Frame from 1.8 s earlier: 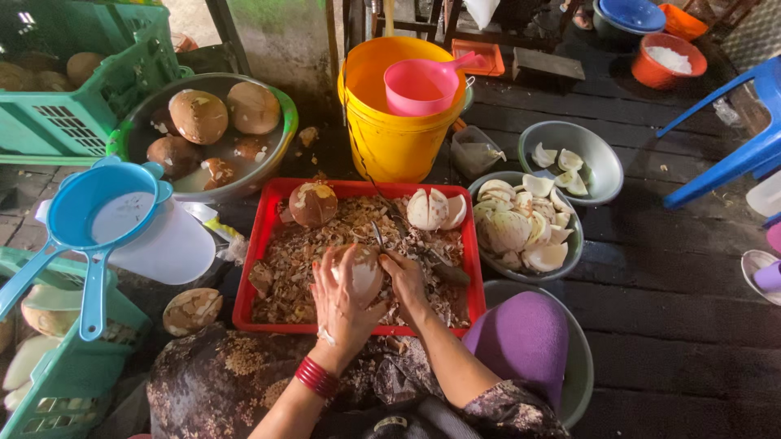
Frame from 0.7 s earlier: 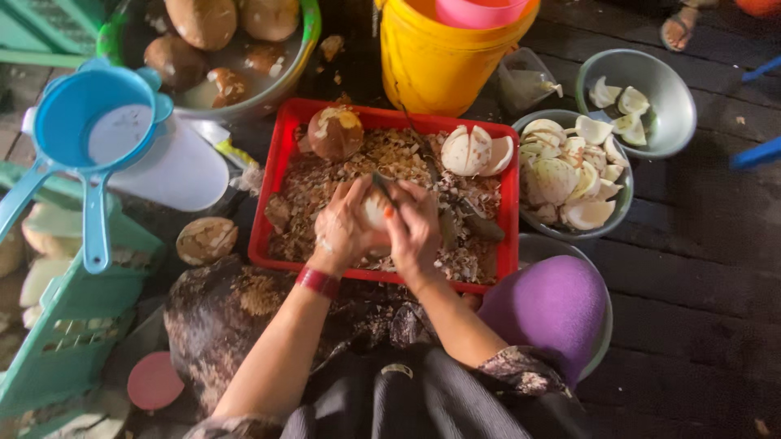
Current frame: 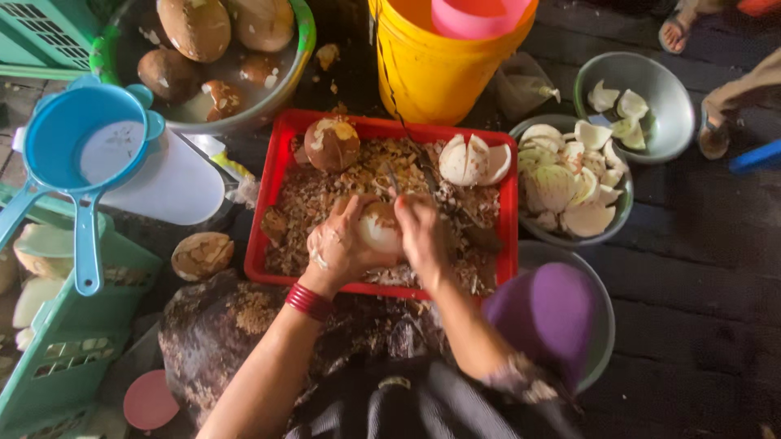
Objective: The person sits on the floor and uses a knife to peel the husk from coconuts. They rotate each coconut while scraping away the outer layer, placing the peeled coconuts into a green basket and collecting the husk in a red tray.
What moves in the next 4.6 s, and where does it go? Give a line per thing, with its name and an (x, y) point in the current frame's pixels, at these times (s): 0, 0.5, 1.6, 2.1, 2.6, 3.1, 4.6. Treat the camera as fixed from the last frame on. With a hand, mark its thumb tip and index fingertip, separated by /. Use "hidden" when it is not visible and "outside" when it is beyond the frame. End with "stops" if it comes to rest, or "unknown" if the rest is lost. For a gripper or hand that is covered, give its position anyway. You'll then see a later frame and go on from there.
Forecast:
small peeling knife: (395, 190) hidden hidden (411, 187) (397, 183) (397, 199) (395, 186)
left hand: (395, 257)/(373, 197) (398, 253)/(374, 197) (397, 240)/(374, 196) (401, 262)/(381, 192) (395, 253)/(373, 198) (393, 268)/(383, 208) (398, 259)/(378, 197)
right hand: (403, 199)/(393, 201) (388, 218)/(388, 209) (379, 219)/(382, 203) (423, 194)/(405, 194) (394, 199)/(390, 205) (404, 207)/(393, 220) (407, 202)/(398, 208)

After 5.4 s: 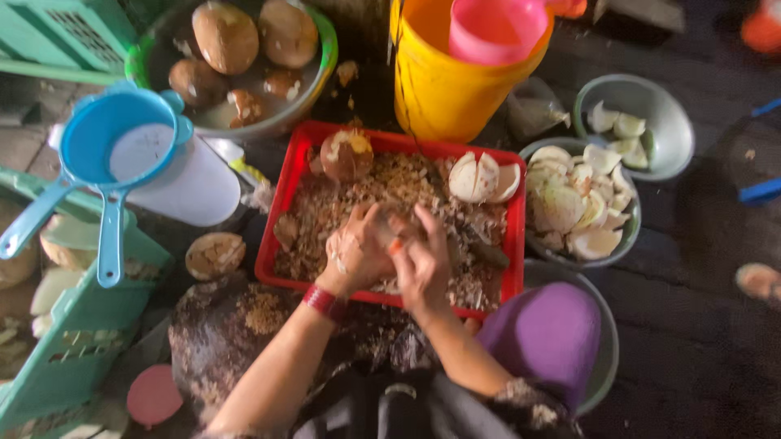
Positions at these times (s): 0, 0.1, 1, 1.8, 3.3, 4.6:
small peeling knife: (393, 223) (396, 210) (409, 196) hidden (409, 204) (412, 187)
left hand: (411, 259)/(395, 203) (407, 257)/(383, 201) (407, 272)/(392, 211) (409, 270)/(387, 207) (401, 273)/(393, 202) (409, 260)/(396, 200)
right hand: (398, 248)/(412, 220) (404, 231)/(401, 224) (410, 214)/(401, 228) (390, 222)/(393, 212) (416, 226)/(406, 218) (417, 213)/(405, 209)

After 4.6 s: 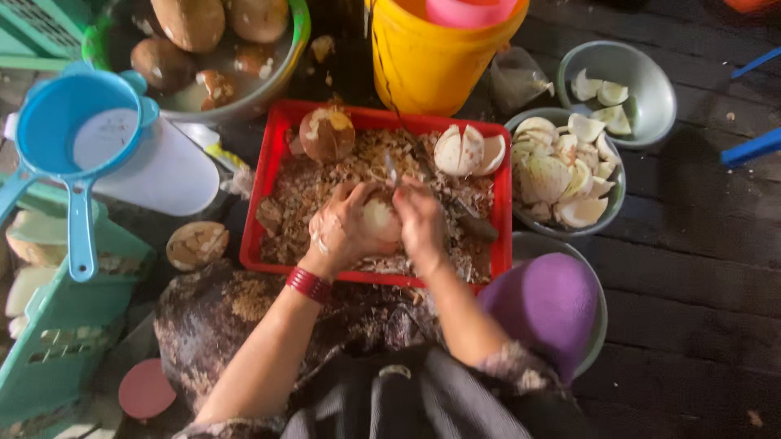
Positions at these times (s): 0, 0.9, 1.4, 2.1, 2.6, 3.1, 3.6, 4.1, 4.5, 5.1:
small peeling knife: (393, 174) (392, 172) (383, 186) (372, 198) (364, 208) (389, 180) (396, 175) (388, 183) (393, 173) (400, 176)
left hand: (395, 250)/(377, 189) (399, 246)/(377, 189) (392, 249)/(376, 193) (397, 223)/(380, 175) (393, 232)/(377, 178) (393, 255)/(383, 190) (396, 252)/(379, 193) (386, 251)/(387, 193) (396, 243)/(377, 190) (391, 254)/(372, 186)
right hand: (399, 201)/(388, 198) (397, 187)/(382, 190) (395, 183)/(384, 194) (383, 209)/(384, 199) (383, 214)/(386, 199) (393, 196)/(380, 204) (397, 192)/(386, 203) (389, 195)/(378, 194) (402, 189)/(390, 203) (403, 192)/(388, 197)

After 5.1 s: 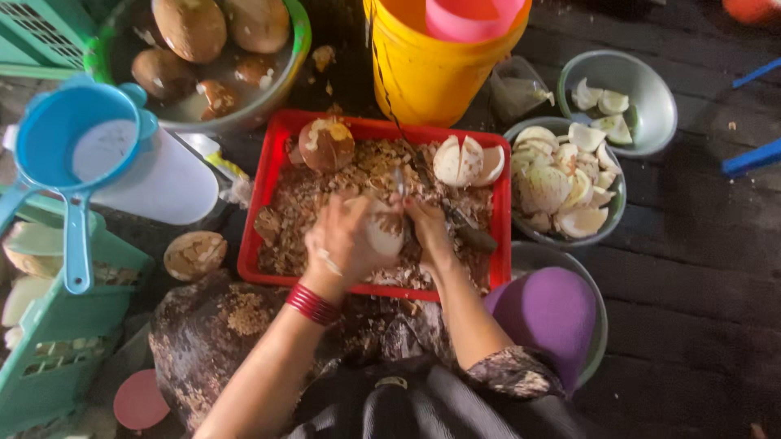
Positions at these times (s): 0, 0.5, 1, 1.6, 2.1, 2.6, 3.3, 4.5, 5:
partly peeled coconut: (379, 233) (368, 235) (377, 224) (377, 251) (376, 241) (380, 237) (376, 238) stops
left hand: (392, 265)/(374, 197) (391, 234)/(377, 187) (404, 258)/(375, 199) (395, 264)/(370, 206) (388, 269)/(373, 200) (388, 272)/(373, 205) (392, 267)/(371, 207) (398, 255)/(362, 197) (396, 254)/(370, 197)
right hand: (405, 203)/(390, 207) (377, 217)/(382, 207) (389, 209)/(389, 212) (396, 209)/(394, 210) (405, 213)/(396, 208) (398, 207)/(386, 217) (398, 204)/(387, 204) stops

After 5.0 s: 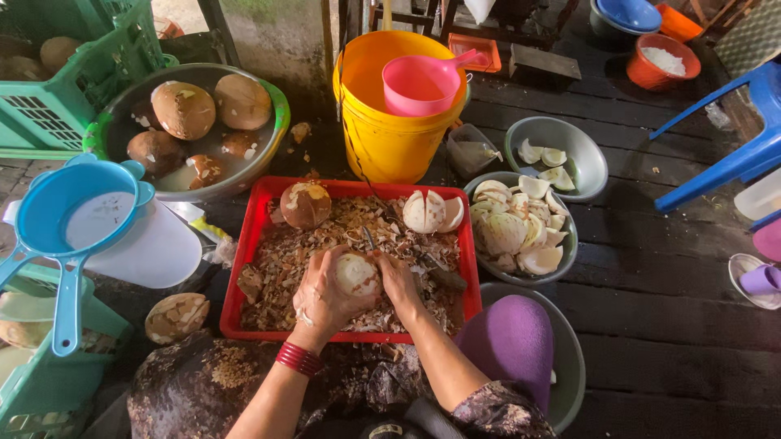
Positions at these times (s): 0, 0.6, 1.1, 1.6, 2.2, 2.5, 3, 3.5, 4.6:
small peeling knife: (370, 241) (372, 243) (383, 237) (374, 241) (387, 241) (393, 241) (404, 241) (403, 233) (367, 246)
right hand: (380, 252)/(368, 255) (374, 254)/(370, 266) (385, 249)/(385, 263) (382, 261)/(370, 263) (611, 45)/(612, 37) (508, 168)/(506, 163) (411, 251)/(398, 244) (404, 249)/(389, 243) (371, 255)/(358, 261)

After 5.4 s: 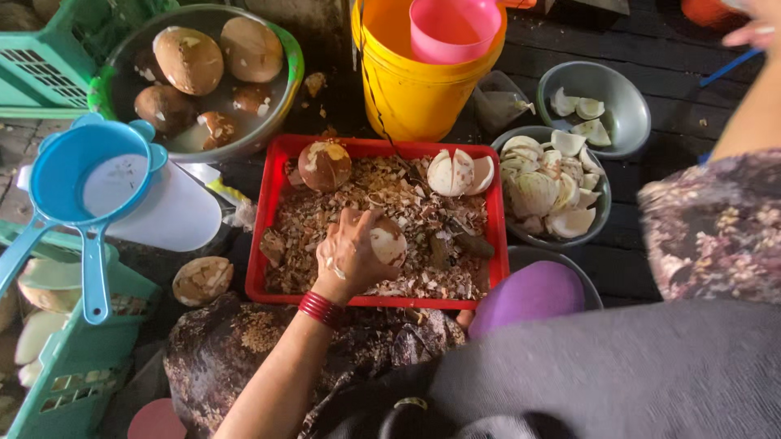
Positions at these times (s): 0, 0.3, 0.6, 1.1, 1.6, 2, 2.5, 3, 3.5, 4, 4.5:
small peeling knife: (397, 205) (401, 205) (405, 204) (388, 202) (397, 197) (385, 195) (357, 220) (361, 229) (381, 192) (385, 196) (386, 199)
left hand: (393, 276)/(379, 211) (393, 277)/(383, 216) (405, 267)/(381, 199) (387, 267)/(372, 211) (393, 264)/(381, 208) (389, 257)/(369, 208) (387, 243)/(373, 209) (389, 234)/(385, 201) (388, 262)/(364, 209) (388, 268)/(373, 203) (391, 269)/(374, 201)
right hand: (676, 8)/(669, 14) (574, 102)/(561, 103) (421, 206)/(410, 202) (387, 212)/(375, 214) (400, 214)/(391, 222) (390, 207)/(382, 212) (383, 232)/(379, 218) (379, 243)/(378, 229) (388, 215)/(376, 218) (398, 217)/(392, 212) (396, 216)/(385, 218)

